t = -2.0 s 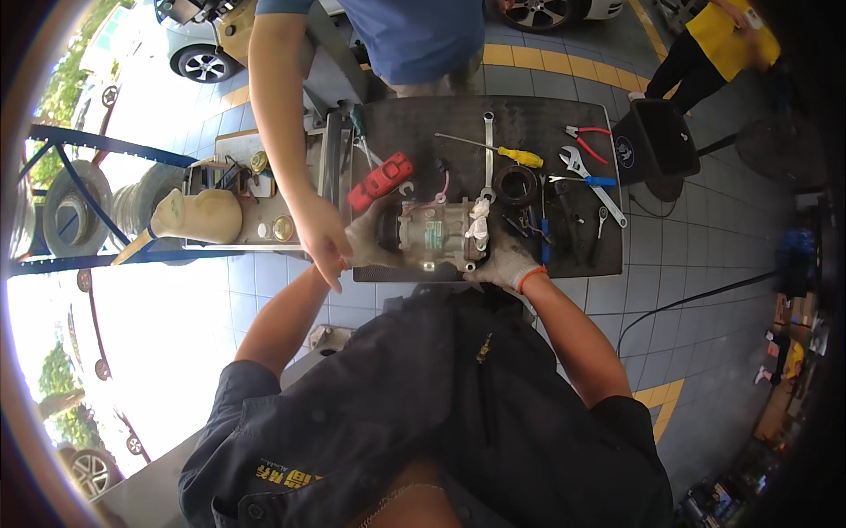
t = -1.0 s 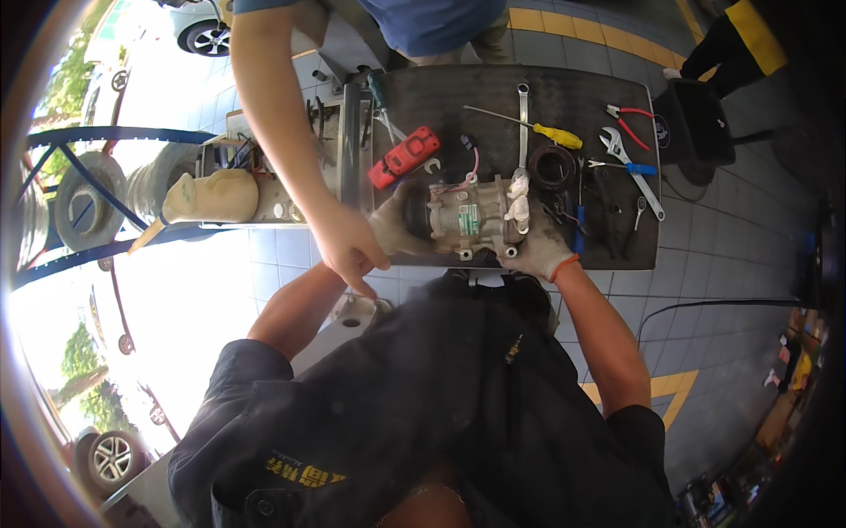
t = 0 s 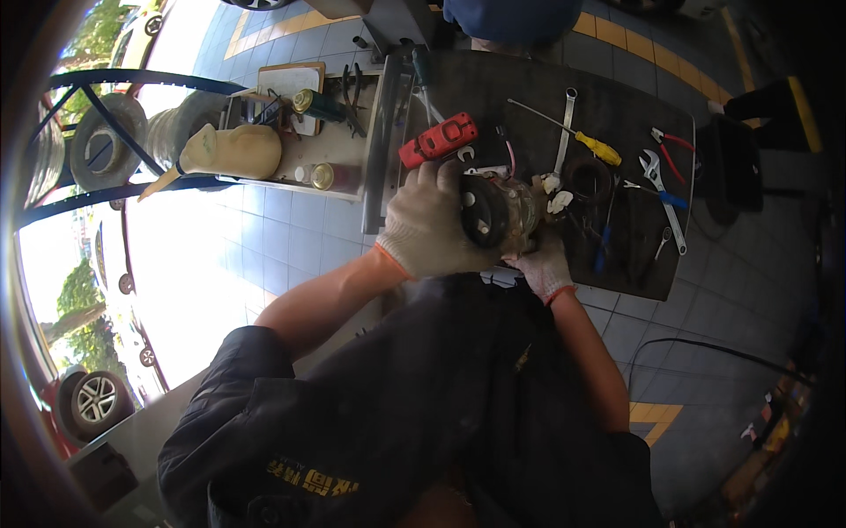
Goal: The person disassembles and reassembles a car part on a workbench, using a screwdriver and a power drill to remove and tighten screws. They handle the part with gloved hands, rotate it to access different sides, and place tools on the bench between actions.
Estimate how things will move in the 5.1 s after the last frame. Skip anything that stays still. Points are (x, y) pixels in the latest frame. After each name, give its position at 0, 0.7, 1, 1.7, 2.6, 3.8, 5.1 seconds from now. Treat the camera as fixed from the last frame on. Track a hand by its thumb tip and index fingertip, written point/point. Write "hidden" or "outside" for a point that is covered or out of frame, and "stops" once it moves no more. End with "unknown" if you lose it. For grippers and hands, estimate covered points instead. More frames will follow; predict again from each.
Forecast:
metal AC compressor with black pulley: (502, 213) (519, 217) (521, 221) (515, 220) (528, 205) (532, 205) (539, 217)
left hand: (496, 245)/(448, 162) (508, 258)/(483, 162) (514, 264)/(491, 177) (457, 256)/(436, 207) (490, 174)/(495, 159) (503, 248)/(505, 243) (521, 276)/(522, 167)
right hand: (500, 250)/(514, 222) (516, 262)/(538, 158) (527, 269)/(527, 165) (537, 263)/(536, 176) (552, 239)/(537, 153) (557, 234)/(548, 138) (525, 266)/(591, 199)

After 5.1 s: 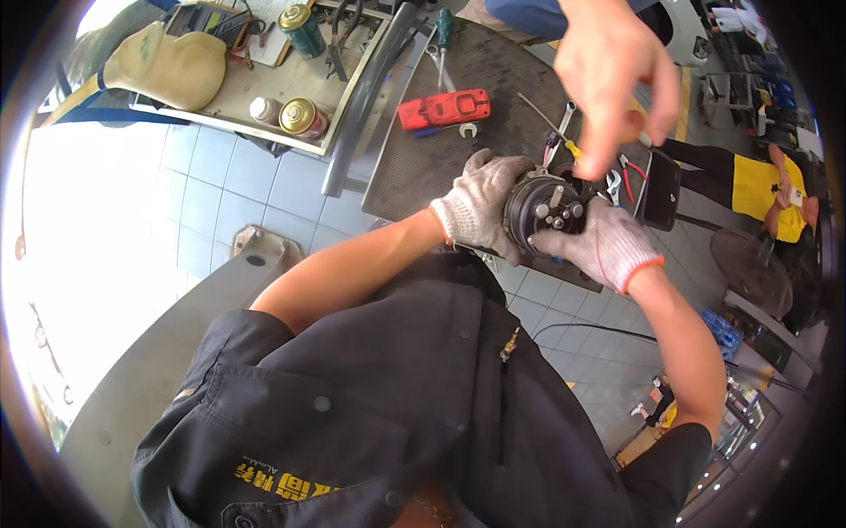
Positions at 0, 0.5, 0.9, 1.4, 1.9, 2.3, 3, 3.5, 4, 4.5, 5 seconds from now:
left hand: (510, 263)/(531, 161) (511, 254)/(535, 163) (511, 251)/(536, 166) (509, 247)/(538, 160) (538, 238)/(566, 201) (523, 203)/(514, 163) (495, 203)/(533, 218) (519, 232)/(568, 208) (522, 207)/(517, 157) (542, 221)/(513, 164) (550, 222)/(511, 150)
right hand: (537, 256)/(586, 205) (534, 234)/(551, 183) (570, 231)/(591, 226) (527, 293)/(524, 296) (536, 291)/(539, 286) (520, 322)/(515, 324) (517, 321)/(511, 328) (507, 329)/(503, 337) (511, 323)/(505, 332) (504, 326)/(501, 333) (500, 326)/(497, 335)

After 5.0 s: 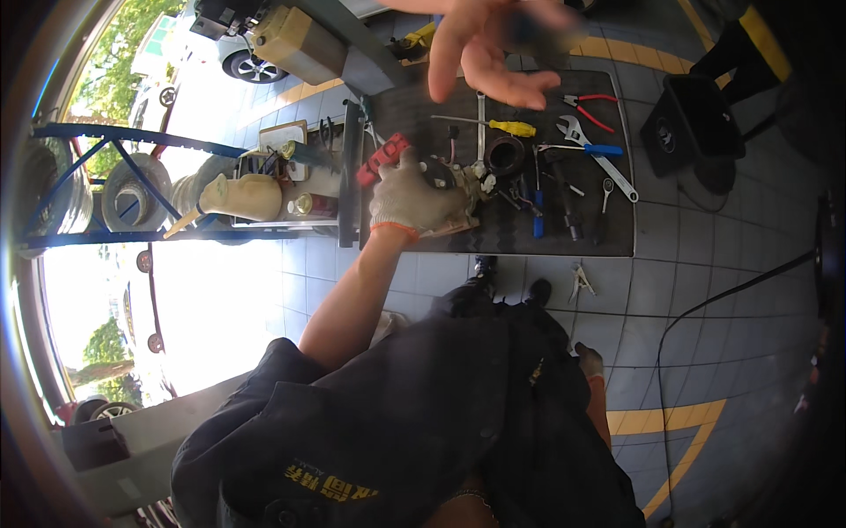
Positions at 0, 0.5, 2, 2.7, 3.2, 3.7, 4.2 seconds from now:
metal AC compressor with black pulley: (444, 193) (410, 201) (399, 215) (430, 208) (435, 201) (412, 188) (408, 187)
yellow-handled screwdriver: (488, 123) (488, 123) (488, 123) (493, 126) (489, 82) (395, 126) (408, 124)
left hand: (463, 196)/(410, 162) (381, 199)/(367, 173) (369, 231)/(372, 207) (408, 201)/(392, 177) (412, 184)/(389, 187) stops
right hand: (575, 343)/(575, 354) (580, 336)/(576, 345) (408, 217)/(448, 175) (521, 131)/(531, 122) (522, 82)/(512, 71) (409, 85)/(391, 95) (418, 82)/(402, 92)

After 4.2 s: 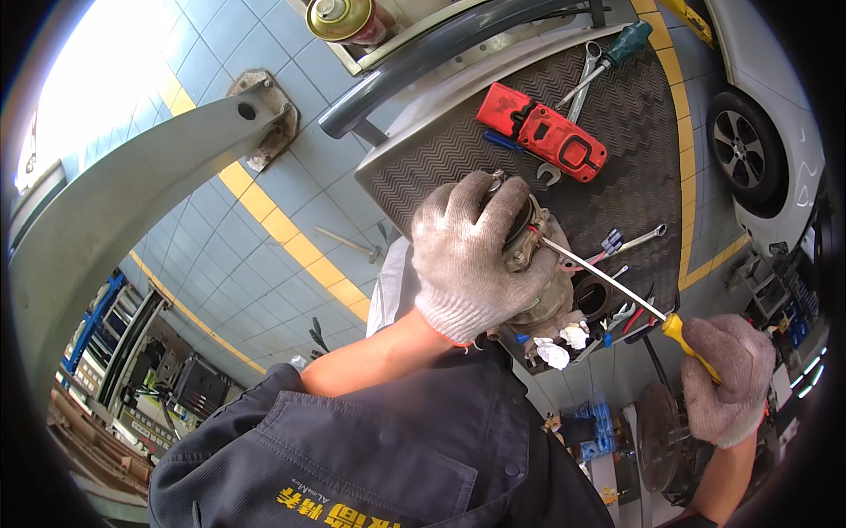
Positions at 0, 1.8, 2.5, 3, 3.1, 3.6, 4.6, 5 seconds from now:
yellow-handled screwdriver: (644, 304) (655, 271) (652, 267) (652, 265) (649, 262) (652, 259) (646, 256) (641, 250)
right hand: (692, 360)/(692, 329) (720, 358)/(709, 304) (719, 353)/(708, 302) (725, 338)/(703, 294) (722, 327)/(697, 286) (715, 333)/(700, 292) (719, 339)/(702, 293) (727, 327)/(708, 282)

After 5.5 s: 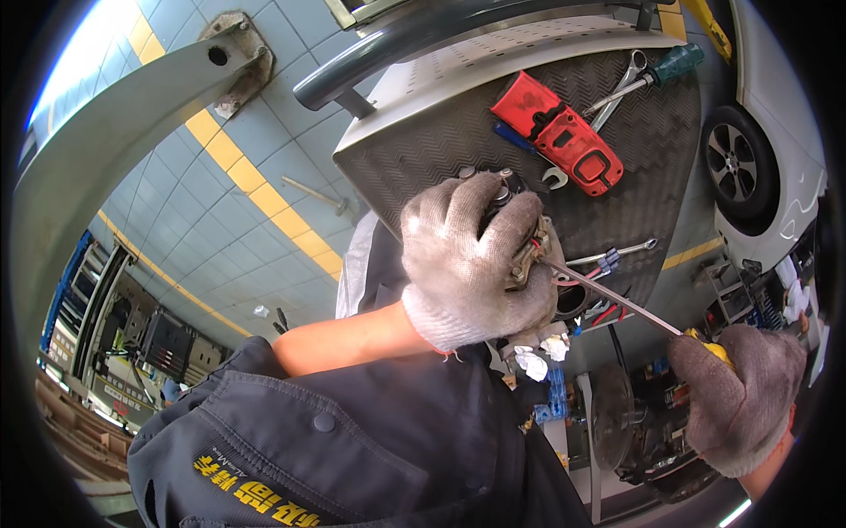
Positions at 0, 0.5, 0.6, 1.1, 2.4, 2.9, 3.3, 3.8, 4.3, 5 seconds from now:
metal AC compressor with black pulley: (529, 257) (527, 257) (527, 258) (524, 264) (542, 157) outside (536, 288) (536, 288) (536, 288) (523, 301)
yellow-handled screwdriver: (656, 319) (669, 332) (669, 329) (688, 354) (617, 306) stops
cordless impact driver: hidden hidden hidden hidden (370, 230) (371, 214) (361, 255) (347, 487) (523, 454) (595, 405)
left hand: (531, 258)/(537, 204) (528, 255)/(534, 201) (529, 257)/(535, 202) (527, 255)/(519, 173) (560, 263)/(640, 235) unknown
right hand: (692, 386)/(689, 349) (688, 389)/(687, 353) (688, 393)/(685, 354) (691, 356)/(696, 317) (301, 238)/(299, 235) (356, 188)/(370, 194) (346, 208)/(365, 209) (322, 421)/(369, 398) (509, 457)/(531, 439) (561, 440)/(596, 423)

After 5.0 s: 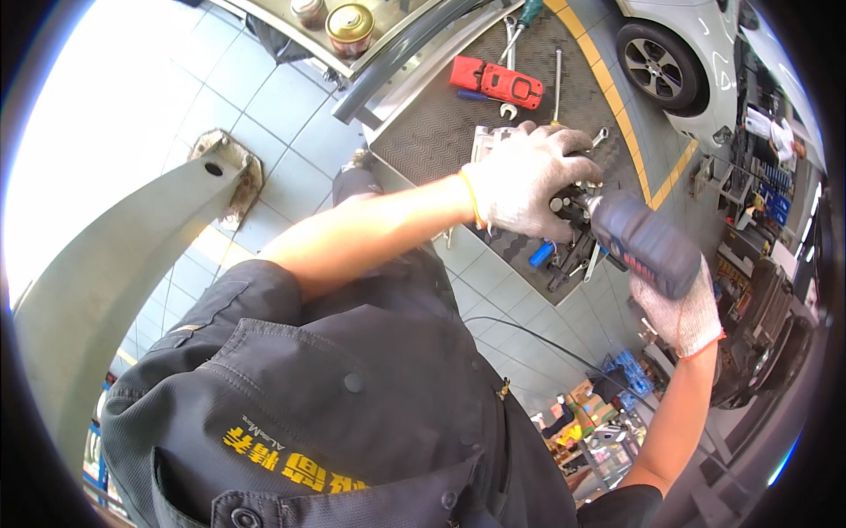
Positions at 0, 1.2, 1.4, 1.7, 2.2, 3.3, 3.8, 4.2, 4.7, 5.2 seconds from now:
cordless impact driver: (642, 251) (663, 267) (665, 270) (662, 275) (660, 266) (658, 268) (646, 260) (637, 252) (625, 235) (636, 243)
left hand: (563, 218)/(596, 175) (574, 219)/(597, 175) (570, 219)/(594, 176) (574, 214)/(594, 177) (571, 213)/(595, 175) (576, 213)/(596, 177) (576, 207)/(593, 175) (571, 203)/(590, 176) stops
right hand: (634, 279)/(649, 248) (642, 291)/(646, 272) (642, 290)/(645, 271) (641, 289)/(646, 266) (638, 290)/(646, 269) (644, 287)/(649, 251) (635, 290)/(646, 243) (629, 285)/(642, 235) (620, 275)/(633, 239) (634, 279)/(649, 231)

